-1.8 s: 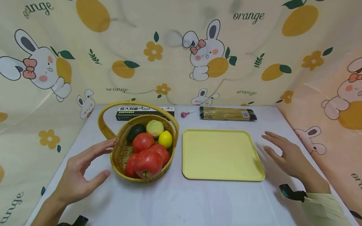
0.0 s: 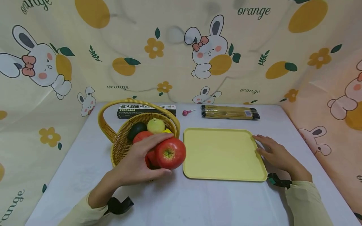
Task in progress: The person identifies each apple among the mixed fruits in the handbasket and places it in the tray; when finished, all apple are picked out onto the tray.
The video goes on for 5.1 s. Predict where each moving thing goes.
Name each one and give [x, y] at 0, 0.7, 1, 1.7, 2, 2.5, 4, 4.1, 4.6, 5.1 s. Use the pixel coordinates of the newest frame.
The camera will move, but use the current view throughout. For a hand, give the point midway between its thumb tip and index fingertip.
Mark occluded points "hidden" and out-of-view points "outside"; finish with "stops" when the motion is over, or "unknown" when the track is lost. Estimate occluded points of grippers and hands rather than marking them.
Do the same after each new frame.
red apple: [170, 153] [225, 142] [233, 141] [244, 142] stops
red apple: [153, 157] [153, 157] [153, 157] [153, 157] [153, 157] [153, 157] [160, 154] stops
left hand: [176, 153] [232, 141] [239, 140] [248, 141] [249, 140] [247, 143] [164, 151] [166, 151] [167, 156] [166, 155]

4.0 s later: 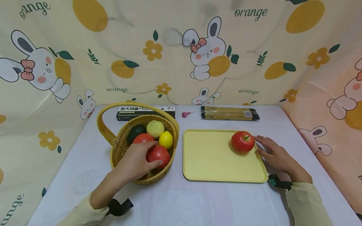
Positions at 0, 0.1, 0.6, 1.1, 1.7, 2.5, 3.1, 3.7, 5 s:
red apple: [158, 156] [160, 156] [161, 157] [161, 157] [163, 150] [199, 145] [217, 142] [232, 134] [218, 141]
left hand: [163, 153] [165, 153] [166, 158] [166, 157] [170, 149] [202, 143] [220, 138] [236, 131] [222, 137]

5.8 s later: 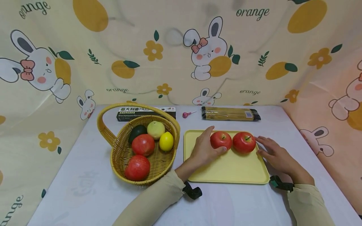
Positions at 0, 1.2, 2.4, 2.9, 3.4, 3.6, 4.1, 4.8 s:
red apple: [137, 168] [138, 169] [149, 166] [154, 165] [159, 160] [160, 160] [161, 159] [163, 149]
left hand: [223, 136] [159, 154] [154, 162] [160, 163] [166, 155] [165, 156] [165, 160] [171, 148]

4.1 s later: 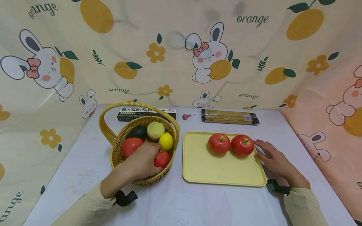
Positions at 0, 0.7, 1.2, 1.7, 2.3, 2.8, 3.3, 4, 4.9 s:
red apple: [161, 159] [163, 148] [184, 153] [217, 162] [237, 164] [242, 166] [244, 168] stops
left hand: [165, 160] [170, 148] [190, 152] [225, 161] [244, 161] [248, 164] [249, 166] [250, 168] [203, 169]

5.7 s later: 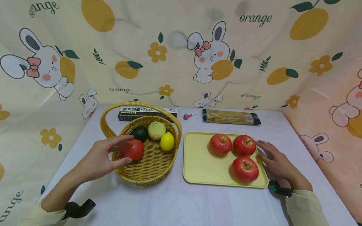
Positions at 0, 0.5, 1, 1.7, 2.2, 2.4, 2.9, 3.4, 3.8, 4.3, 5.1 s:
red apple: [132, 150] [136, 153] [140, 155] [142, 159] [154, 151] [161, 150] [188, 160] [218, 164] [226, 167] [223, 165] [219, 166]
left hand: [137, 148] [142, 148] [147, 153] [148, 159] [159, 151] [166, 150] [192, 159] [222, 165] [231, 166] [227, 164] [224, 165]

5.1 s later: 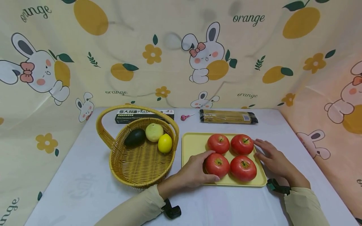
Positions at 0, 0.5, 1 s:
left hand: [222, 165] [218, 157] [166, 133]
right hand: [255, 148] [255, 148] [268, 139]

